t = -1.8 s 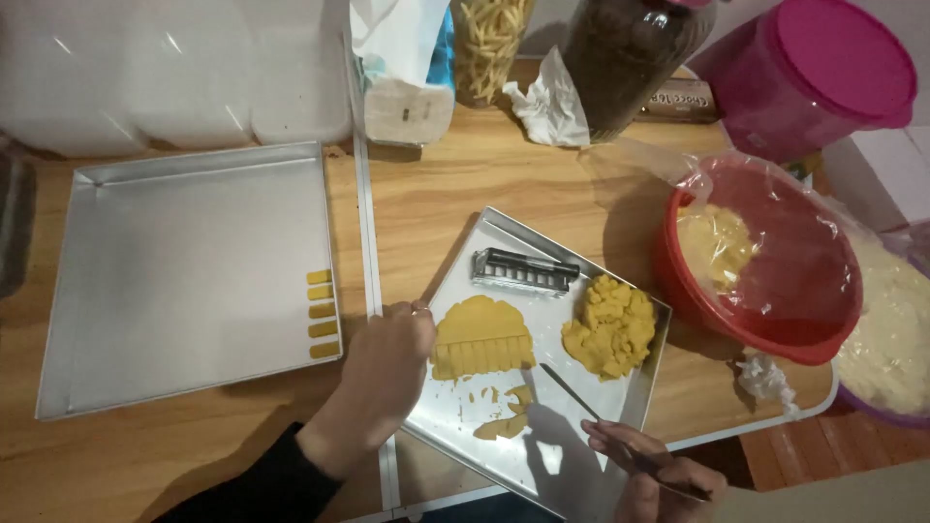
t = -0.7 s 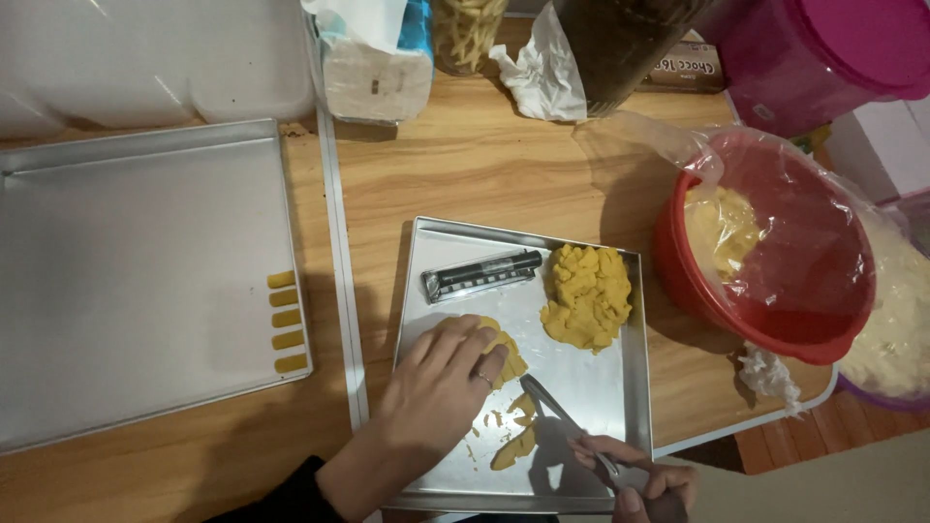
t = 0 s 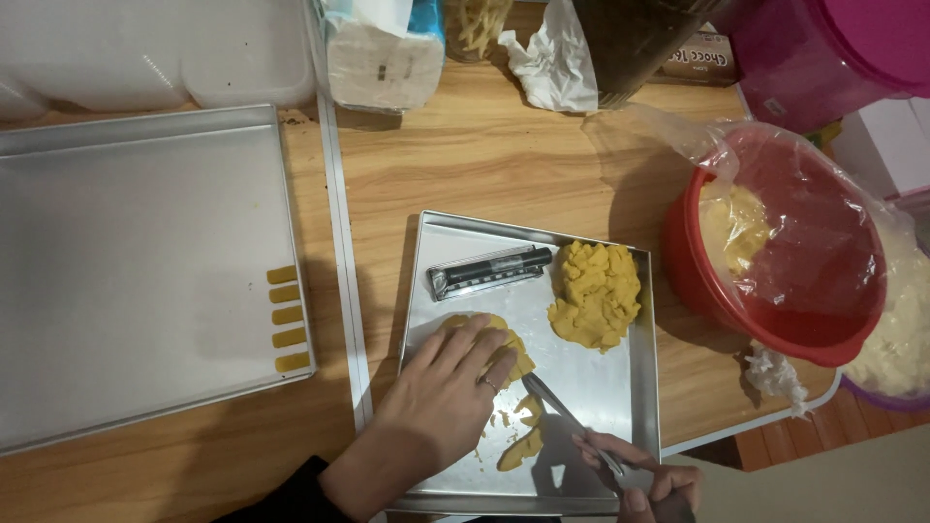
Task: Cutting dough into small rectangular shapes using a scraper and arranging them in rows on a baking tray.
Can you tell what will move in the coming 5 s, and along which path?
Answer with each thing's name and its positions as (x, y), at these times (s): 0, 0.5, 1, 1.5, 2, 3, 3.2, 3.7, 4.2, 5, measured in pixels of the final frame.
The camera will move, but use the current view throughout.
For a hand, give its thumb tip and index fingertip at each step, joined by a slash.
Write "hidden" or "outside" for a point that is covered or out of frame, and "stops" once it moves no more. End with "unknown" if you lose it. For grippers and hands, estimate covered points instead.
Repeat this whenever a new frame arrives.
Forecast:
metal spoon: (594, 446) (595, 445) (595, 446) (597, 445) (597, 444) (593, 439) (595, 439) (596, 436) (594, 433) (590, 426)
left hand: (478, 384)/(511, 350) (478, 396)/(509, 351) (481, 395)/(506, 350) (477, 391)/(505, 350) (494, 404)/(525, 356) (497, 406)/(522, 351) (494, 403)/(522, 347) (499, 404)/(512, 339) (500, 404)/(512, 339) (495, 398)/(510, 338)
right hand: (634, 477)/(655, 503) (629, 477)/(648, 509) (633, 479)/(659, 514) (633, 479)/(662, 504) (632, 470)/(658, 502) (624, 464)/(645, 497) (621, 468)/(648, 497) (623, 467)/(650, 484) (616, 465)/(649, 483) (608, 460)/(642, 469)

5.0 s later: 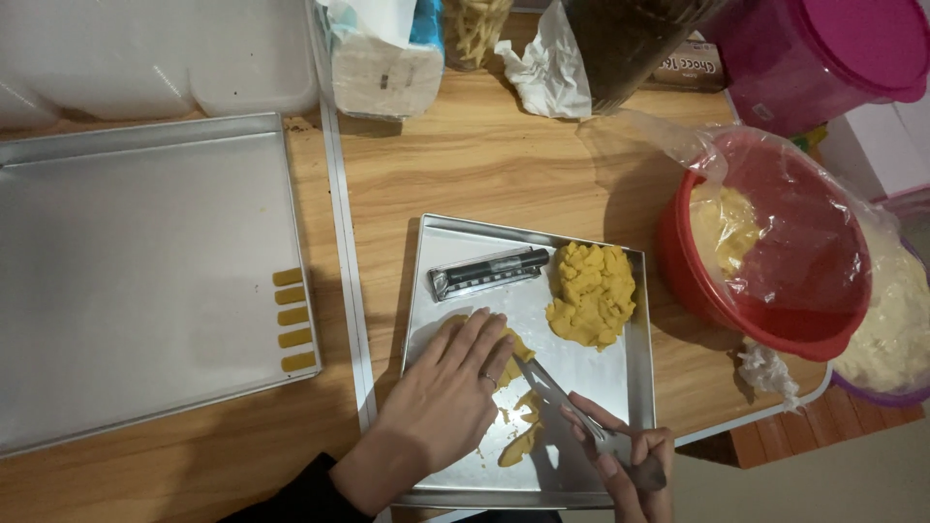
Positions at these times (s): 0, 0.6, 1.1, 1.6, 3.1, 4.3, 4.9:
metal spoon: (589, 423) (616, 432) (619, 441) (620, 436) hidden (628, 443) (595, 455)
rectangular dough piece: (519, 346) (530, 379) (523, 407) (518, 409) (231, 252) (214, 244) (214, 244)
left hand: (496, 395)/(510, 337) (524, 416)/(540, 361) (535, 443)/(552, 379) (523, 433)/(533, 400) (222, 261)/(227, 242) (418, 321)/(428, 292) (479, 389)/(512, 357)
right hand: (607, 455)/(640, 463) (690, 457)/(685, 475) (703, 462)/(685, 471) (701, 444)/(683, 456) unknown

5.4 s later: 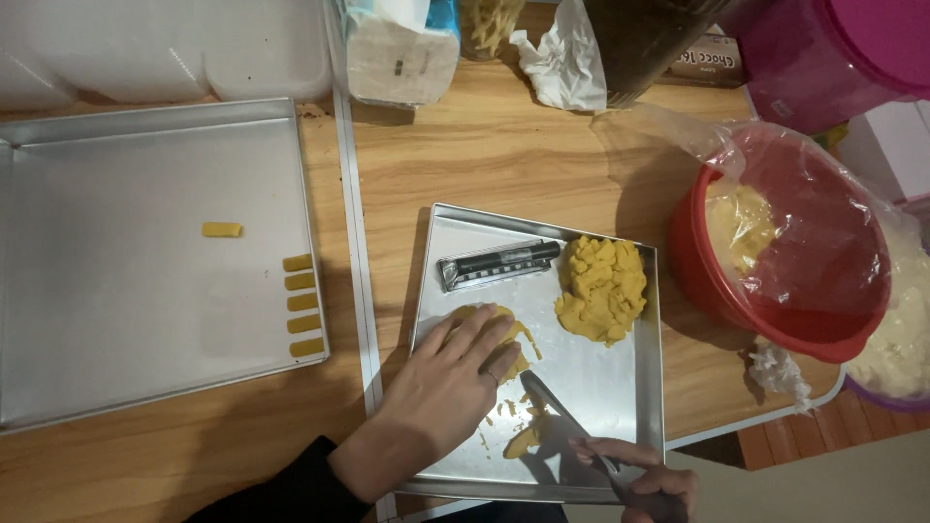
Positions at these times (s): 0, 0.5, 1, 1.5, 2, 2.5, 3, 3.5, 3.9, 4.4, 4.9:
metal spoon: (594, 450) (591, 445) (590, 445) (590, 443) (589, 443) (589, 441) (588, 439) (586, 437) (582, 429) (587, 427) (629, 427)
rectangular dough piece: (519, 363) (519, 363) (519, 363) (519, 363) (519, 363) (519, 363) (520, 354) (519, 350) (520, 347) (524, 346) (542, 377)
left hand: (476, 382)/(515, 348) (482, 386)/(517, 347) (485, 390)/(518, 350) (491, 390)/(518, 343) (499, 393)/(517, 342) (498, 391)/(521, 347) (505, 387)/(516, 338) (507, 384)/(511, 333) (507, 386)/(510, 331) (504, 386)/(516, 333) (523, 402)/(530, 349)
right hand: (648, 503)/(642, 489) (635, 498)/(637, 488) (625, 503)/(634, 497) (624, 489)/(635, 493) (637, 503)/(638, 494) (625, 489)/(633, 490) (623, 488)/(628, 485) (619, 484)/(621, 479) (610, 480)/(619, 475) (621, 480)/(628, 475) (682, 459)/(685, 456)

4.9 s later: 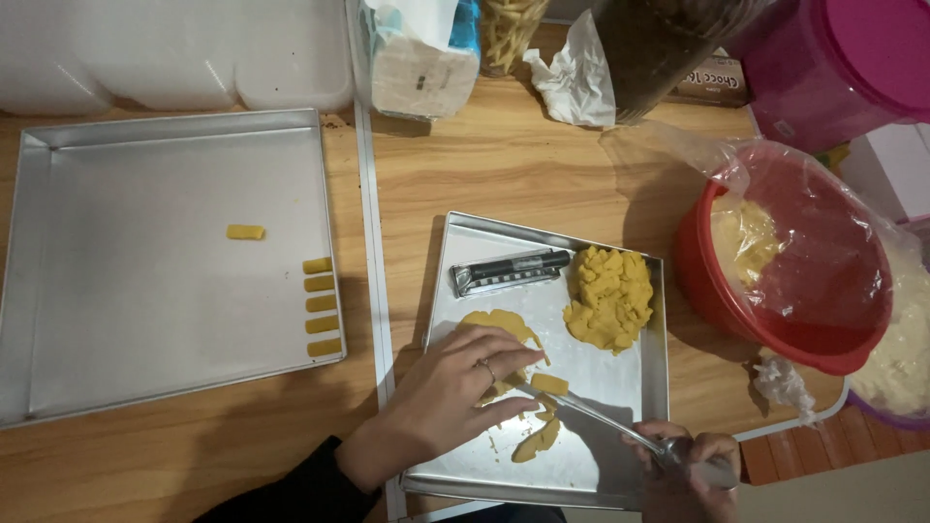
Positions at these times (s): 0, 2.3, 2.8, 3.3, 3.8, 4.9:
metal spoon: (635, 434) hidden (637, 412) (636, 428) (608, 461) (603, 462)
rectangular dough piece: (549, 384) (251, 255) stops
left hand: (534, 404)/(540, 354) (264, 271)/(254, 249) (286, 261)/(269, 231) (512, 379)/(530, 355) (483, 382)/(521, 359) (479, 391)/(520, 365)

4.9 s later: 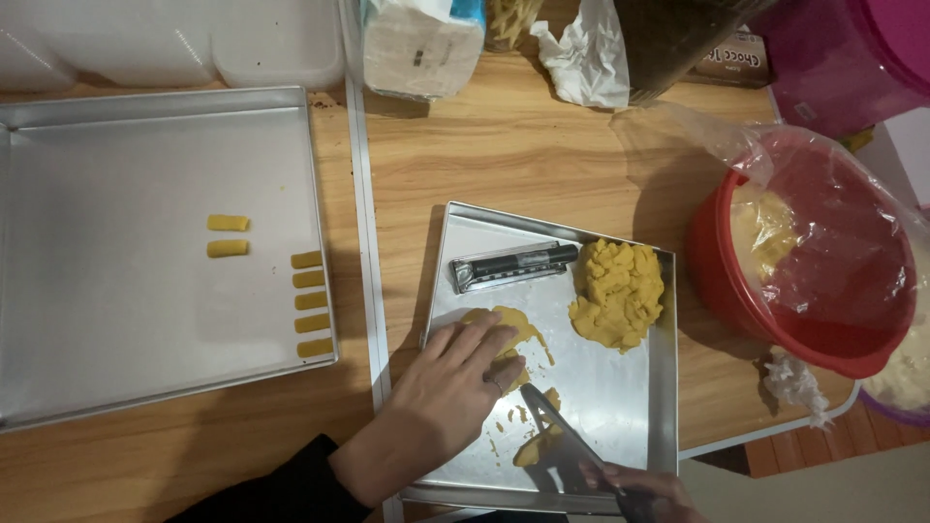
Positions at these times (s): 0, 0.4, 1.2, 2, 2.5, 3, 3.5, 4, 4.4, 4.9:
metal spoon: (597, 462) (590, 459) (588, 466) (590, 459) (584, 457) (576, 458) stops
right hand: (671, 505)/(614, 481) (624, 500)/(602, 478) (648, 504)/(601, 484) (624, 519)/(610, 489) (598, 499)/(603, 496) (594, 489)/(583, 492) (595, 492)/(582, 484) (601, 498)/(586, 492) (602, 485)/(579, 466) (591, 485)/(588, 483)

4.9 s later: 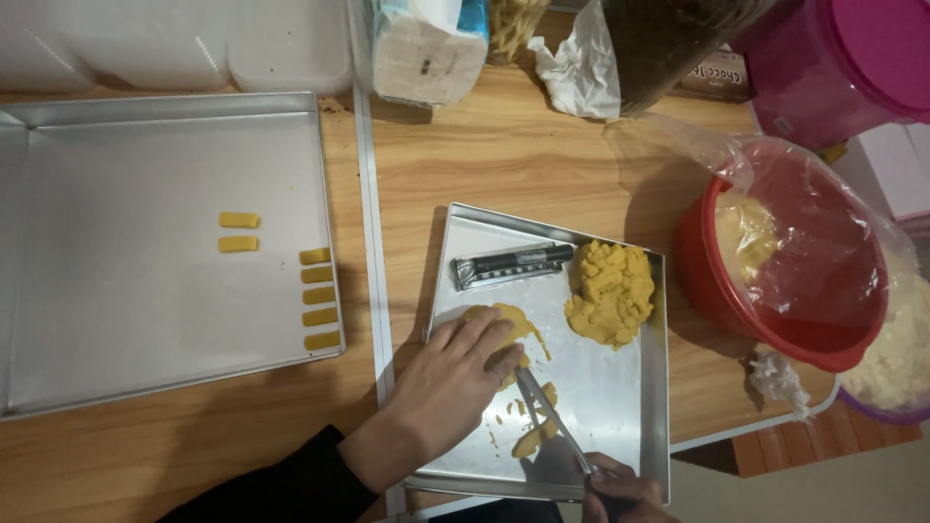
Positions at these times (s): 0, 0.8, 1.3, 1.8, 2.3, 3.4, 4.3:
metal spoon: (574, 449) (579, 439) (578, 439) (577, 436) (576, 436) (617, 412) (612, 408)
rectangular dough piece: (522, 360) (516, 354) (517, 353) (517, 351) (518, 354) (526, 396) (519, 392)
left hand: (476, 379)/(517, 350) (477, 375)/(510, 338) (483, 371)/(506, 336) (482, 369)/(506, 333) (479, 368)/(506, 332) (527, 401)/(536, 376) (524, 405)/(529, 371)
right hand: (588, 481)/(585, 479) (600, 473)/(618, 504) (592, 475)/(620, 504) (592, 472)/(626, 493) (587, 471)/(624, 491) (651, 438)/(689, 428) (642, 432)/(677, 417)

